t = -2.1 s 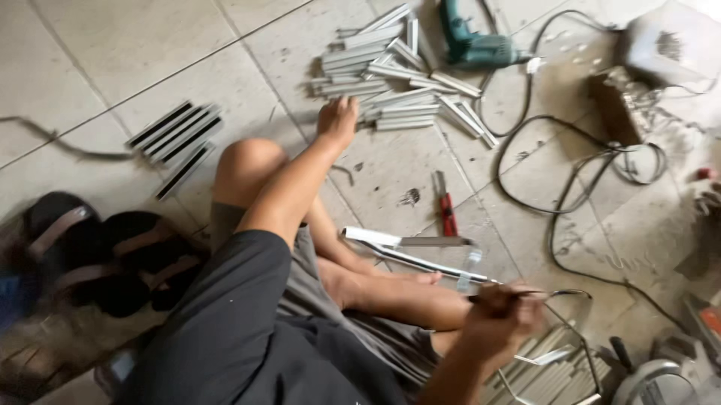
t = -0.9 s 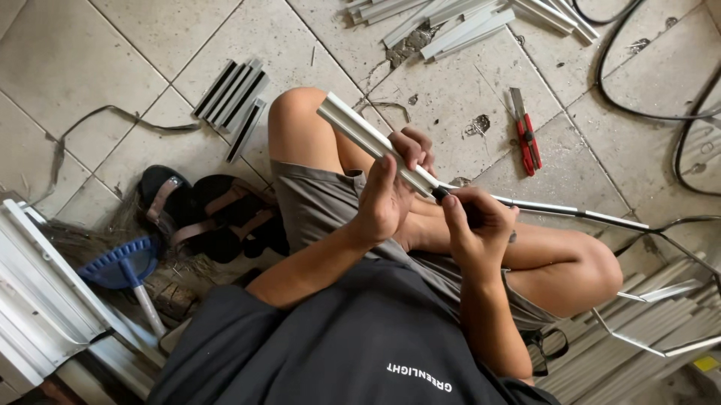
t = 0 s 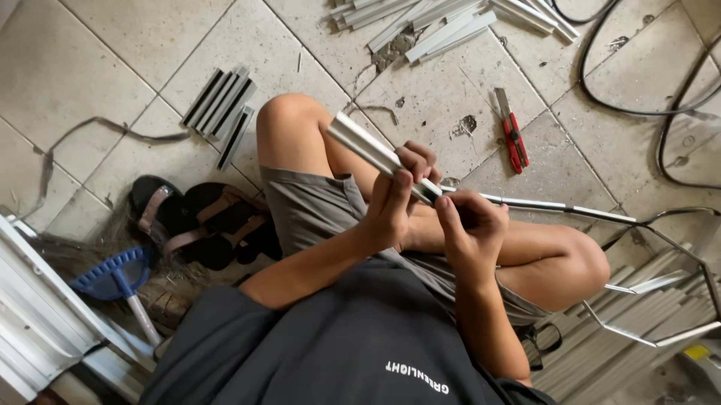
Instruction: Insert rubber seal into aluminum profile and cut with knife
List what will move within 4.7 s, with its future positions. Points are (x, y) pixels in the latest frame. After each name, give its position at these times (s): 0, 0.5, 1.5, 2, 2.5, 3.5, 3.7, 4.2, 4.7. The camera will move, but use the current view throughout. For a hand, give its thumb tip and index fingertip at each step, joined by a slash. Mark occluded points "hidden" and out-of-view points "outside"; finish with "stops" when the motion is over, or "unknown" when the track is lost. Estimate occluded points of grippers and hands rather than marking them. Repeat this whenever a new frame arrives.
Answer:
short aluminum profile: (383, 158) (417, 137) (404, 151) (397, 152) (462, 67) (494, 176) (419, 143) (350, 131) (363, 123)
long black rubber seal strip: (433, 195) (441, 195) (413, 173) (352, 81) outside (403, 148) (336, 128) (302, 121) (307, 108)
left hand: (401, 173)/(416, 185) (410, 170)/(403, 138) (384, 125)/(376, 121) unknown
right hand: (441, 194)/(438, 204) (445, 191)/(435, 192) (433, 196)/(424, 202) (435, 201)/(424, 208) (515, 118)/(510, 108) (544, 189)/(540, 183) (457, 154)/(453, 147) (436, 61)/(423, 29) (418, 29)/(414, 31)

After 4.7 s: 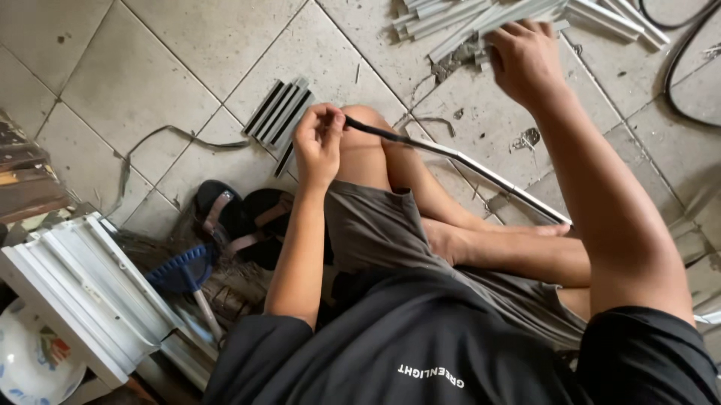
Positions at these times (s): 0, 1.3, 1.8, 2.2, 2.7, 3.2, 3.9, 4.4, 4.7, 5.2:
short aluminum profile: (433, 147) hidden (462, 157) hidden hidden hidden hidden hidden hidden hidden
short aluminum profile: (527, 36) (359, 128) (372, 130) (397, 165) (407, 143) (418, 145) stops
long black rubber seal strip: (377, 132) (340, 126) (393, 159) (440, 188) (483, 179) (480, 191) stops
left hand: (339, 115)/(340, 115) (334, 120)/(338, 122) (345, 123)/(337, 118) (356, 131)/(349, 121) (357, 114)/(354, 103) (356, 102)/(379, 92) (362, 104)/(387, 94) (369, 104)/(393, 99) stops
right hand: (490, 44)/(486, 47) (367, 128)/(359, 122) (401, 135)/(386, 125) (438, 196)/(427, 191) (491, 211)/(479, 197) (500, 206)/(488, 207) (502, 203)/(492, 208) (501, 203)/(489, 204) (491, 198)/(488, 197) (501, 196)/(494, 201)

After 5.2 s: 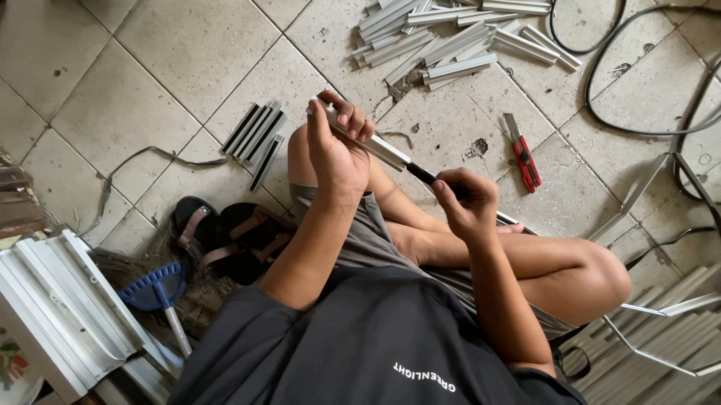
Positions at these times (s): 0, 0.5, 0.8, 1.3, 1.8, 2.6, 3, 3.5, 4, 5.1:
short aluminum profile: (363, 135) (364, 136) (363, 137) (365, 137) (364, 138) (371, 148) (371, 151) (368, 153) (372, 167) (425, 167)
long black rubber seal strip: (422, 174) (421, 173) (420, 173) (423, 173) (421, 173) (430, 182) (423, 179) (417, 178) (420, 193) (450, 215)
left hand: (313, 101)/(335, 99) (315, 102)/(336, 100) (315, 101)/(337, 101) (317, 105)/(337, 102) (316, 104)/(336, 104) (322, 113)/(343, 114) (323, 121)/(344, 123) (320, 125)/(339, 132) (323, 136)/(344, 143) (401, 121)/(419, 138)
right hand: (437, 179)/(433, 185) (434, 177)/(431, 184) (435, 177)/(433, 185) (434, 177)/(433, 185) (433, 177)/(432, 185) (420, 177)/(422, 178) (421, 179)/(421, 183) (415, 177)/(412, 180) (414, 190)/(415, 195) (439, 212)/(436, 189)

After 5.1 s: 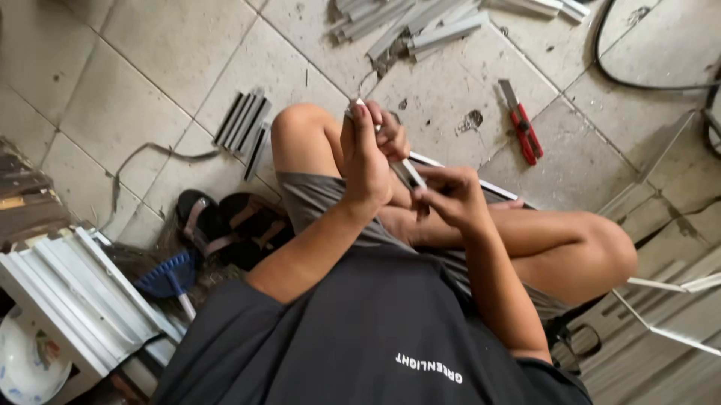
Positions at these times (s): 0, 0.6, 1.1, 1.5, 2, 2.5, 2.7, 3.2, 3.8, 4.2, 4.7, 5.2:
short aluminum profile: (391, 149) (421, 100) (395, 96) (369, 96) (363, 81) (293, 79) (255, 64) (299, 102) (307, 106) (317, 110) (327, 117) (359, 93)
long black rubber seal strip: (424, 197) (425, 168) (406, 153) (384, 142) (383, 125) (368, 140) (382, 143) (383, 147) (384, 149) (384, 150) (374, 148) (383, 137)
left hand: (355, 102)/(377, 119) (418, 157)/(394, 146) (402, 141)/(394, 139) (374, 113)/(369, 114) (365, 102)/(316, 60) (301, 87)/(327, 99) (265, 75)/(293, 84) (303, 101)/(328, 109) (318, 108)/(343, 116) (327, 115)/(352, 126) (324, 116)/(350, 129) (350, 123)/(360, 107)
right hand: (412, 195)/(409, 170) (432, 154)/(414, 147) (407, 141)/(396, 142) (394, 143)/(384, 160) (385, 144)/(377, 143) (379, 151)/(372, 146) (393, 152)/(389, 146) (385, 144)/(387, 152) (387, 143)/(385, 149) (384, 145)/(388, 154) (383, 161)/(390, 130) (384, 152)/(388, 139)

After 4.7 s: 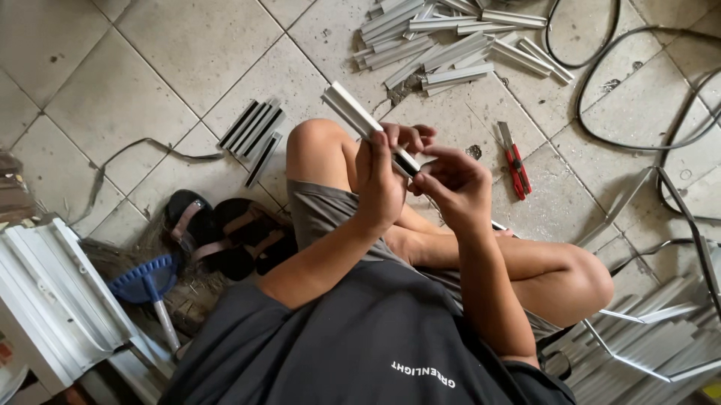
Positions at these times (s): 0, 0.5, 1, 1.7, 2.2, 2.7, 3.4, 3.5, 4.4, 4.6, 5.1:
short aluminum profile: (371, 132) (396, 115) (399, 119) (396, 123) (390, 137) (396, 130) (396, 146) (398, 145) (421, 139) (427, 145) (507, 184)
long black rubber seal strip: (406, 165) (413, 157) (414, 163) (399, 138) (390, 141) (396, 134) (397, 152) (400, 152) (427, 155) (432, 166) (510, 184)
red utility knife: (515, 163) (515, 163) (515, 163) (515, 163) (515, 163) (515, 163) (515, 163) (515, 163) (515, 163) (515, 163) (602, 160)
left hand: (376, 130)/(396, 144) (392, 139)/(401, 127) (416, 155)/(410, 147) (390, 101)/(386, 95) (372, 101)/(367, 105) (324, 119)/(348, 113) (372, 117)/(368, 112) (370, 116)/(367, 109) (402, 103)/(426, 108) (428, 114)/(443, 125) (528, 187)/(529, 203)
right hand: (413, 178)/(422, 151) (412, 170)/(417, 159) (412, 173)/(417, 159) (413, 166)/(405, 163) (411, 164)/(407, 159) (442, 145)/(435, 137) (421, 179)/(419, 171) (422, 180)/(421, 170) (429, 167)/(421, 158) (510, 147)/(527, 134) (573, 165)/(582, 154)

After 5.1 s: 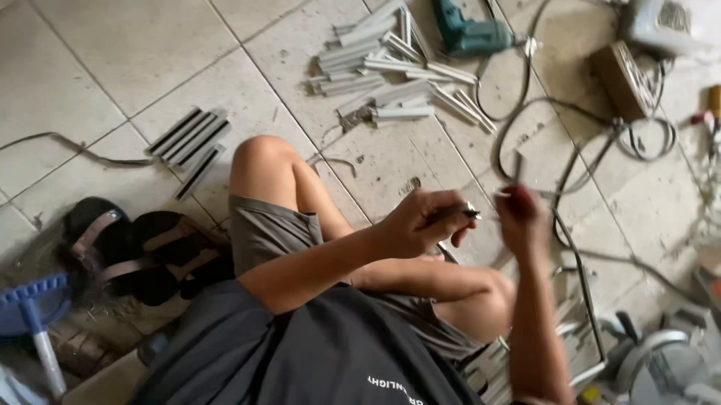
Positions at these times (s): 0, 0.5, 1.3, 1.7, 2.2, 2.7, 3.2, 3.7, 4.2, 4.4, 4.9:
short aluminum profile: hidden hidden hidden hidden (390, 200) (384, 217) (379, 232) (375, 245) (363, 238) (365, 239) (353, 242)
short aluminum profile: (451, 214) (500, 297) (488, 307) (482, 260) (322, 155) (346, 201) (384, 260) (359, 269) (344, 263) (348, 266) (335, 271)
long black rubber seal strip: (453, 214) (507, 298) (494, 309) (482, 260) (330, 166) (347, 205) (401, 268) (370, 264) (353, 257) (357, 260) (344, 266)
red utility knife: (518, 197) (552, 327) (555, 299) (552, 283) (411, 204) (410, 215) (413, 253) (393, 290) (371, 280) (372, 280) (360, 282)
left hand: (468, 218)/(469, 232) (521, 309)/(533, 315) (509, 326)/(504, 331) (503, 267)/(496, 282) (290, 124)/(299, 121) (300, 170)/(313, 171) (400, 272)/(396, 283) (366, 267)/(368, 274) (349, 259)/(350, 271) (352, 261)/(351, 275) (339, 268)/(340, 280)
right hand: (496, 199)/(503, 190) (544, 346)/(545, 306) (548, 313)/(551, 280) (559, 299)/(521, 270) (382, 210)/(399, 178) (386, 223)/(387, 222) (400, 285)/(397, 251) (399, 290)/(394, 302) (370, 275)/(370, 292) (371, 277)/(371, 293) (360, 279)/(365, 299)

